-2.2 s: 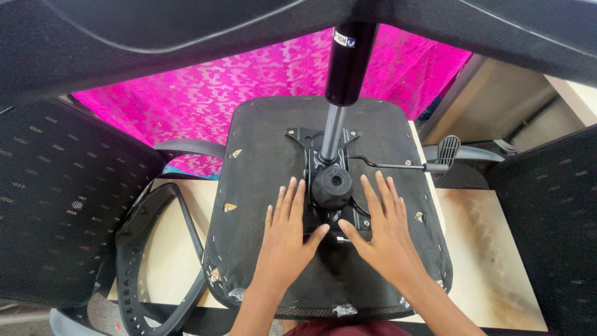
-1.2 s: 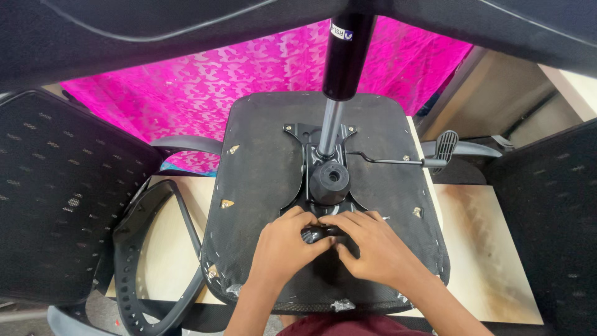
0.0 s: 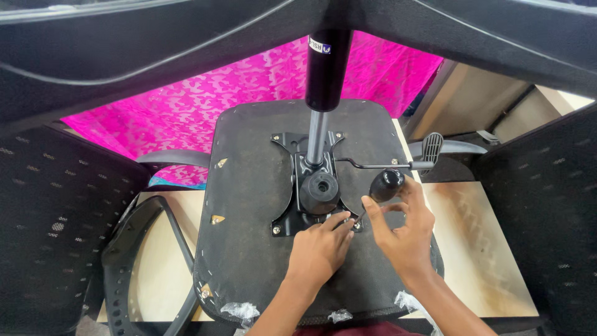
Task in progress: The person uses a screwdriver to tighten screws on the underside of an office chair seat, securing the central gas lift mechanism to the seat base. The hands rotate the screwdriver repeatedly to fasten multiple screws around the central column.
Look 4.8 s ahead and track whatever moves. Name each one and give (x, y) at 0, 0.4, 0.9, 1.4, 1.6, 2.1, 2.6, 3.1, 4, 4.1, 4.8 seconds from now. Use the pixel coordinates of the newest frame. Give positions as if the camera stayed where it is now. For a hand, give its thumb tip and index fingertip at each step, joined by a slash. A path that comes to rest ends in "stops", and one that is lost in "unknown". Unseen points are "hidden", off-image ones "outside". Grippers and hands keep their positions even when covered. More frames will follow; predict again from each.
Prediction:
left hand: (350, 234)/(351, 221) (355, 229)/(353, 225) stops
right hand: (367, 198)/(385, 176) (377, 195)/(423, 161) (378, 194)/(420, 166) (384, 187)/(407, 163) (388, 185)/(395, 161) (389, 177)/(388, 155) (377, 186)/(386, 158) (378, 183)/(390, 153) (372, 183)/(385, 155) (387, 181)/(400, 150) (383, 185)/(392, 157)

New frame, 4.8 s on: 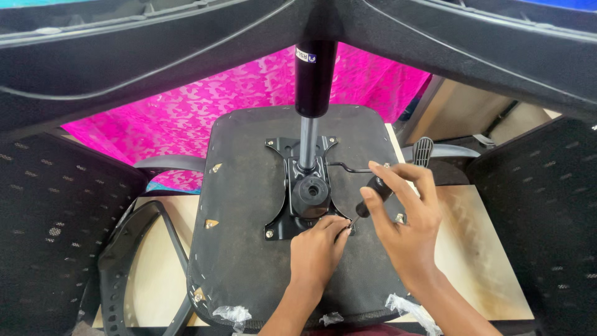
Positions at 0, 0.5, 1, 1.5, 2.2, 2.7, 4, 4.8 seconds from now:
left hand: (348, 229)/(346, 223) (349, 232)/(348, 223) (369, 222)/(351, 189) (381, 212)/(367, 172) (384, 210)/(366, 172) (383, 212)/(366, 171) (373, 209)/(360, 169) (371, 212)/(361, 171)
right hand: (367, 189)/(376, 162) (376, 183)/(390, 146) (387, 192)/(389, 160) (383, 191)/(381, 166) (374, 191)/(386, 163) (379, 188)/(388, 160) (382, 182)/(393, 152) (372, 189)/(375, 162)

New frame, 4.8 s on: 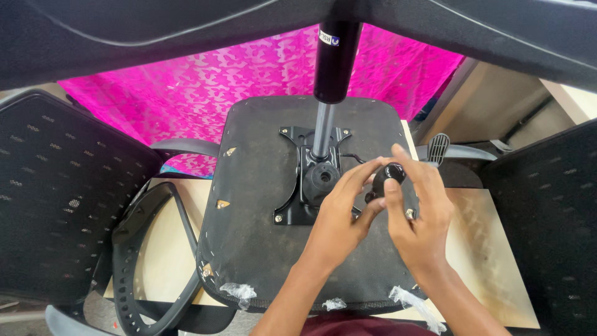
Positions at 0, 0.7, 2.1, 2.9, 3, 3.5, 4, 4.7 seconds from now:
left hand: (385, 203)/(378, 161) (387, 204)/(381, 165) (393, 212)/(385, 174) (395, 206)/(390, 168) stops
right hand: (389, 179)/(394, 152) (386, 181)/(395, 153) (398, 192)/(410, 164) (408, 187)/(418, 156) (403, 186)/(402, 160) (388, 188)/(401, 160) (394, 182)/(406, 155) (394, 183)/(407, 157)

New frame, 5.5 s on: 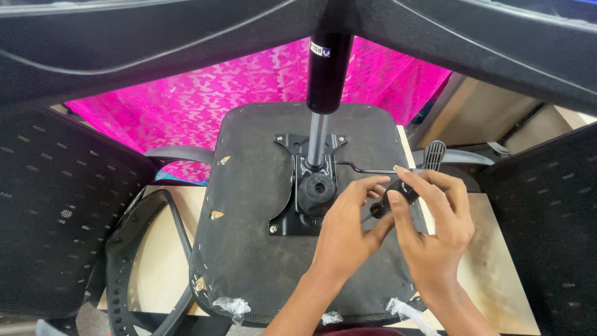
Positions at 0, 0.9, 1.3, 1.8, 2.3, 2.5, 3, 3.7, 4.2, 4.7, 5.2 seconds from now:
left hand: (393, 217)/(383, 180) (393, 219)/(388, 182) (395, 216)/(387, 182) (398, 212)/(390, 176) (395, 210)/(386, 177) (391, 214)/(381, 179) (397, 219)/(389, 181) (395, 213)/(380, 180) (394, 212)/(379, 183) (394, 212)/(384, 176) (357, 228)/(362, 212)
right hand: (393, 191)/(404, 167) (397, 190)/(412, 165) (397, 191)/(410, 165) (406, 188)/(418, 160) (409, 194)/(413, 165) (391, 191)/(405, 164) (397, 189)/(410, 161) (390, 200)/(399, 173) stops

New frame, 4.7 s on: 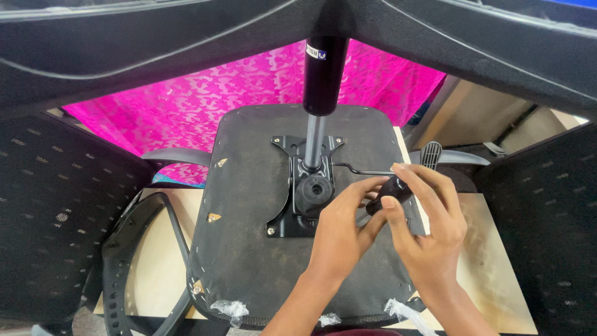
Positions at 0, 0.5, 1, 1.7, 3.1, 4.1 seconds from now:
black-handled screwdriver: (386, 195) (387, 197) (387, 199) (390, 197) (372, 197) (271, 200)
small silver screw: hidden hidden (357, 228) (358, 228) (325, 246) hidden
left hand: (393, 213)/(382, 177) (356, 229)/(361, 213) (356, 233)/(354, 225) (359, 234)/(353, 230) (320, 249)/(321, 243) (272, 232)/(264, 234)
right hand: (388, 198)/(400, 169) (386, 198)/(396, 170) (382, 201)/(395, 171) (395, 195)/(404, 158) (385, 192)/(393, 167) (261, 204)/(266, 178)

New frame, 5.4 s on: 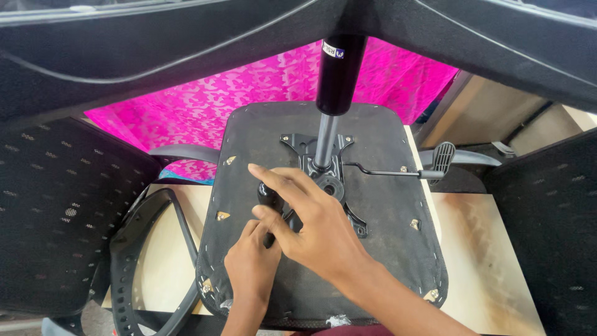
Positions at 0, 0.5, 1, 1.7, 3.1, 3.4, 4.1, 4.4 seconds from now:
left hand: (279, 233)/(272, 227) (281, 231)/(271, 231) (283, 233)/(275, 233) (283, 229)/(261, 197) (291, 214)/(266, 174) (301, 209)/(260, 179) (295, 210)/(268, 187) (292, 212)/(271, 182)
right hand: (262, 214)/(255, 169) (265, 216)/(261, 177) (263, 207)/(262, 172) (268, 207)/(262, 175) (269, 202)/(265, 163) (266, 211)/(265, 177) (274, 210)/(270, 170) (284, 202)/(273, 166)

